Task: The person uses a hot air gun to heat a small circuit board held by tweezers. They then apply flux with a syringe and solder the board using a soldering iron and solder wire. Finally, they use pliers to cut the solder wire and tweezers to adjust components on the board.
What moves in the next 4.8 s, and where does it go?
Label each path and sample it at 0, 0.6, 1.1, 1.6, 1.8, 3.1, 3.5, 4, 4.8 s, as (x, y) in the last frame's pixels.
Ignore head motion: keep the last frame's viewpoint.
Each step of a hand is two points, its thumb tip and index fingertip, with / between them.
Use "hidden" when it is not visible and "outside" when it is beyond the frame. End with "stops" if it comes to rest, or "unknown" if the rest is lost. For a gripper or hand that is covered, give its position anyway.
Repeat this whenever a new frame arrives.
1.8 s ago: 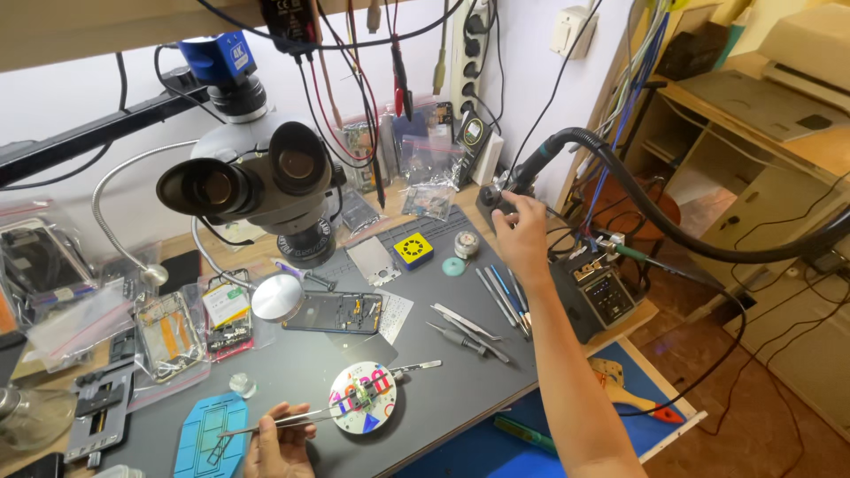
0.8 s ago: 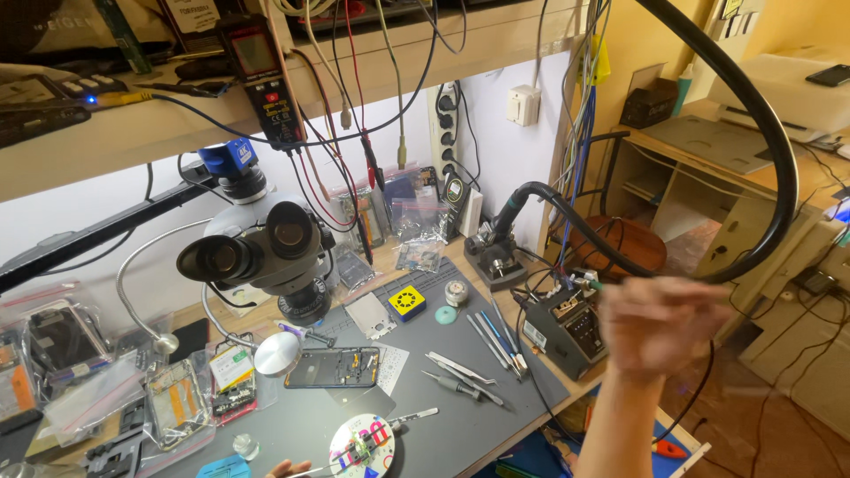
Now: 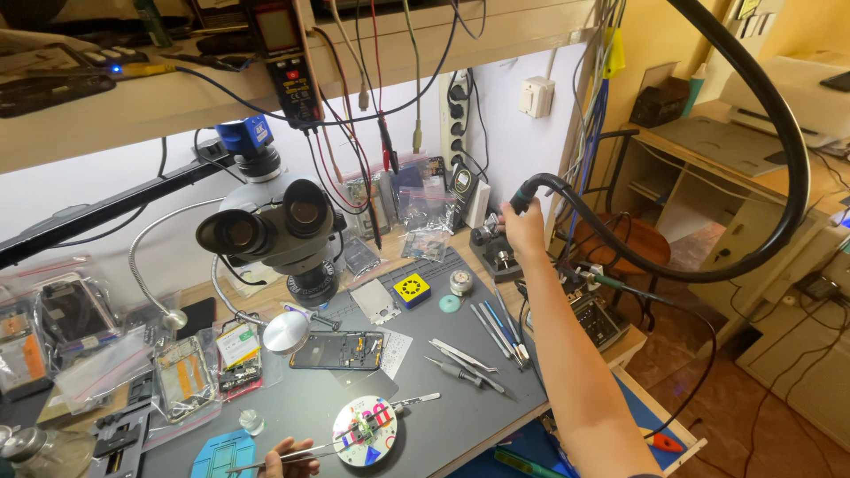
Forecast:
black hot air gun with teal ring: (519, 200) (498, 310) (427, 361) (412, 357) stops
straight steel tweezers: (286, 458) (278, 475) (276, 453) (283, 450) (281, 450) (288, 455) stops
left hand: (271, 448)/(294, 439) (266, 471)/(289, 457) (292, 451)/(289, 435) (300, 446)/(300, 437) (298, 445)/(299, 438) (290, 448)/(295, 446) stops
right hand: (506, 202)/(514, 197) (503, 302)/(507, 291) (402, 350)/(419, 344) (389, 346)/(403, 340) stops

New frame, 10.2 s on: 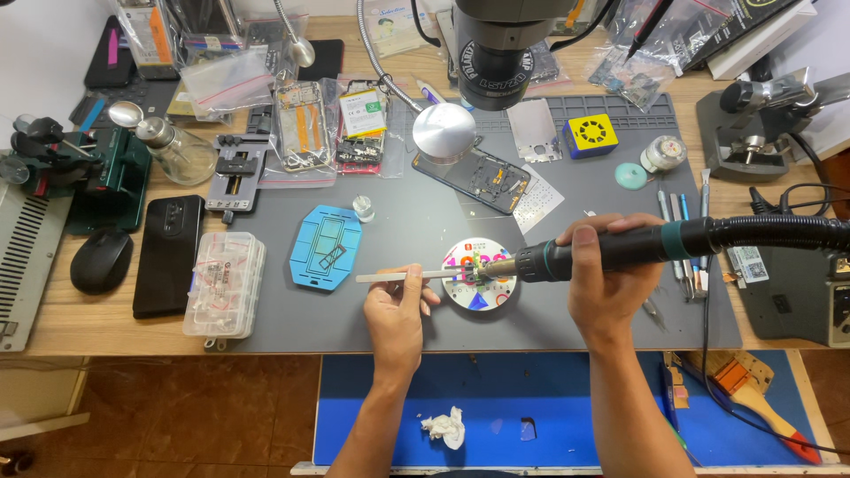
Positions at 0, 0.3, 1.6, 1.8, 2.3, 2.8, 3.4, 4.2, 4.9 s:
black hot air gun with teal ring: (599, 252) (600, 251) (602, 250) (602, 250) (604, 250) (602, 248) (583, 248) (581, 248) (590, 245)
right hand: (584, 224)/(611, 225) (585, 223)/(611, 223) (588, 223)/(613, 224) (587, 222)/(613, 224) (590, 223)/(614, 225) (588, 221)/(613, 222) (553, 222)/(583, 222) (550, 224)/(579, 223) (560, 221)/(588, 218)

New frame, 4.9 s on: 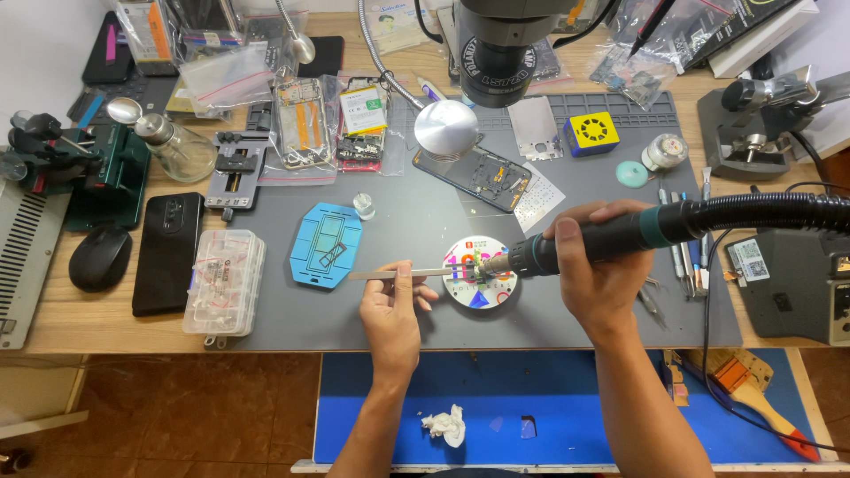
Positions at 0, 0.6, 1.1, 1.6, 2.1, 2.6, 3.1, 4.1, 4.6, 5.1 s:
black hot air gun with teal ring: (592, 243) (590, 244) (594, 244) (594, 244) (597, 244) (595, 244) (602, 246) outside outside outside
straight steel tweezers: (401, 274) (405, 273) (406, 272) (406, 272) (407, 270) (407, 270) (407, 270) (379, 271) stops
left hand: (400, 269)/(409, 267) (404, 267)/(412, 266) (406, 266)/(414, 265) (405, 265)/(413, 264) (407, 265)/(413, 264) (405, 265)/(411, 264) (407, 264)/(413, 264) (379, 265)/(385, 263) stops
right hand: (563, 218)/(590, 216) (560, 223)/(588, 220) (566, 219)/(594, 219) (565, 219)/(592, 218) (570, 220)/(600, 218) (567, 218)/(595, 218) (577, 220)/(608, 219) outside outside outside

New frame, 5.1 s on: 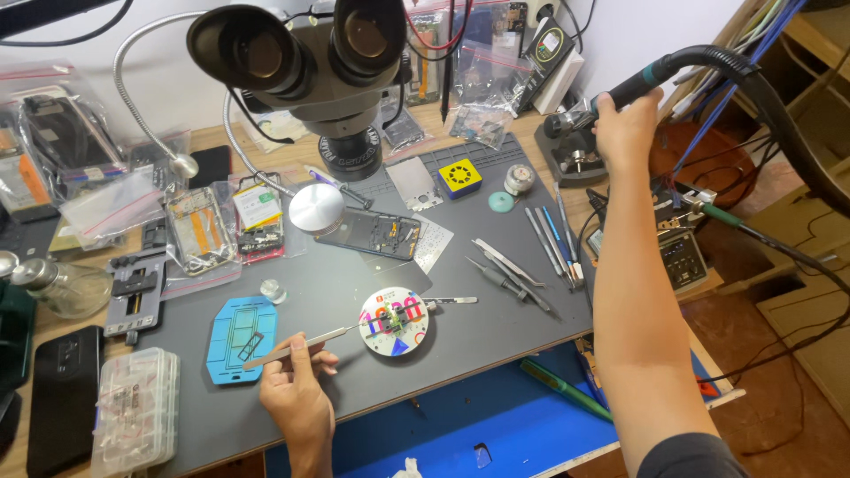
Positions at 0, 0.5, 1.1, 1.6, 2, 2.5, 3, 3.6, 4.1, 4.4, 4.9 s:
black hot air gun with teal ring: (624, 93) (575, 120) stops
straight steel tweezers: (297, 347) (289, 343) (275, 356) (267, 369) (271, 371) (272, 378) (276, 380) (277, 377) (272, 370) (297, 358) (314, 339)
round white holder with small circuit board: (394, 321) (394, 321) (394, 321) (394, 324) (389, 332) (389, 332) (387, 338) (389, 334) (392, 325) stops
left hand: (296, 341)/(304, 338) (278, 341)/(284, 338) (263, 354)/(271, 346) (256, 368)/(258, 355) (257, 368)/(259, 355) (262, 367)/(262, 354) (263, 366)/(264, 353) (263, 365)/(265, 353) (270, 360)/(270, 348) (296, 377)/(287, 346) (317, 378)/(307, 341)
right hand: (607, 93)/(647, 84) (441, 289)/(440, 279) (444, 295)/(440, 290) (374, 369)/(405, 279) (389, 379)/(372, 290) (380, 372)/(394, 289) (388, 374)/(384, 301) (392, 373)/(388, 302) (393, 367)/(397, 289) (390, 356)/(400, 290) (447, 341)/(443, 325)

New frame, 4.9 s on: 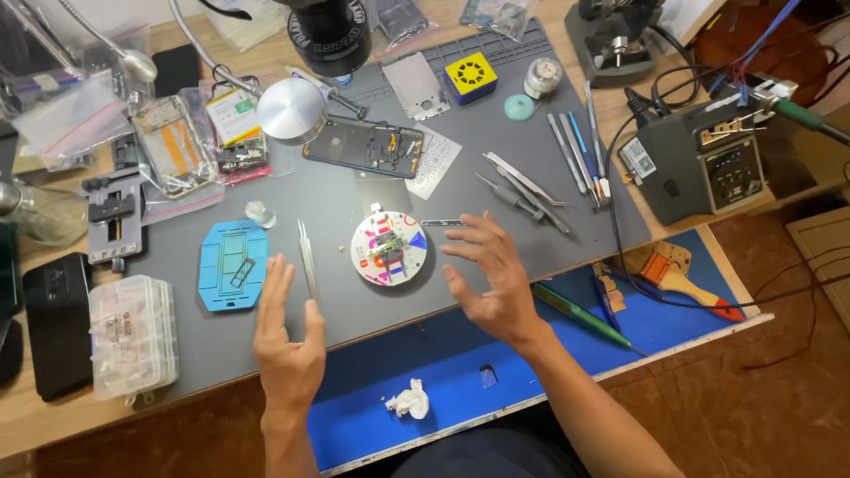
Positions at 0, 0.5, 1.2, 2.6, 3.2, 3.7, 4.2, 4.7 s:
flux syringe with purple label and black plunger: (332, 96) (332, 96) (411, 183) (438, 227) (431, 230) stops
left hand: (306, 304)/(291, 265) (264, 297)/(264, 271) (275, 298)/(268, 273) (399, 290)/(330, 212) stops
right hand: (446, 265)/(443, 248) (348, 114)/(356, 105) (446, 182)/(445, 181) (481, 184)/(456, 229) (466, 193)/(449, 235) stops

